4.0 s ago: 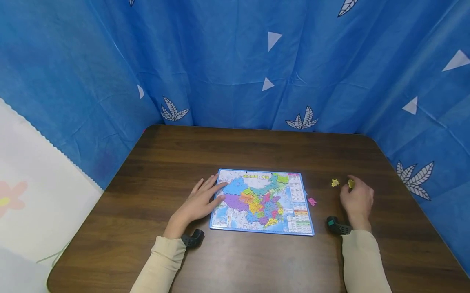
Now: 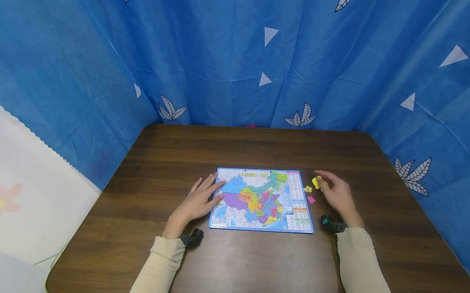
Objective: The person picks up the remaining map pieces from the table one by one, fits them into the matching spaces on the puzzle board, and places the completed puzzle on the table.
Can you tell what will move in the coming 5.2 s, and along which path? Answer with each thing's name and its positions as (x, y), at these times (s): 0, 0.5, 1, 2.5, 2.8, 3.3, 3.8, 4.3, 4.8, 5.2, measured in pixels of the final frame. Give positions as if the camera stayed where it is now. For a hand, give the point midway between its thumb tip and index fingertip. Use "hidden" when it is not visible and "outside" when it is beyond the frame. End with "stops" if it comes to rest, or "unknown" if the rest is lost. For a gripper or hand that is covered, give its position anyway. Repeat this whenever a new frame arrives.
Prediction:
large bright yellow puzzle piece: (317, 182) (317, 182) (314, 179) (301, 180) stops
right hand: (320, 176) (323, 176) (320, 177) (301, 182) stops

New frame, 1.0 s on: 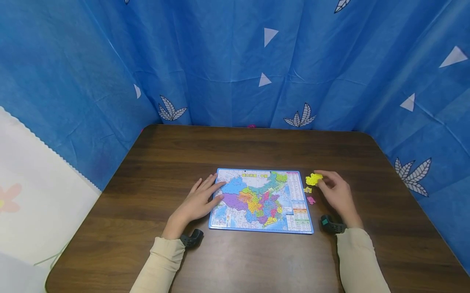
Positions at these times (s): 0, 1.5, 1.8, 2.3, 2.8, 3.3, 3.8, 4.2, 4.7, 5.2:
large bright yellow puzzle piece: (314, 179) (301, 181) (299, 182) (298, 181) (298, 181) (300, 179) (302, 180) (301, 181) (296, 184) (296, 184)
right hand: (320, 177) (301, 182) (300, 183) (300, 184) (299, 184) (300, 181) (299, 183) (299, 183) (296, 186) (296, 186)

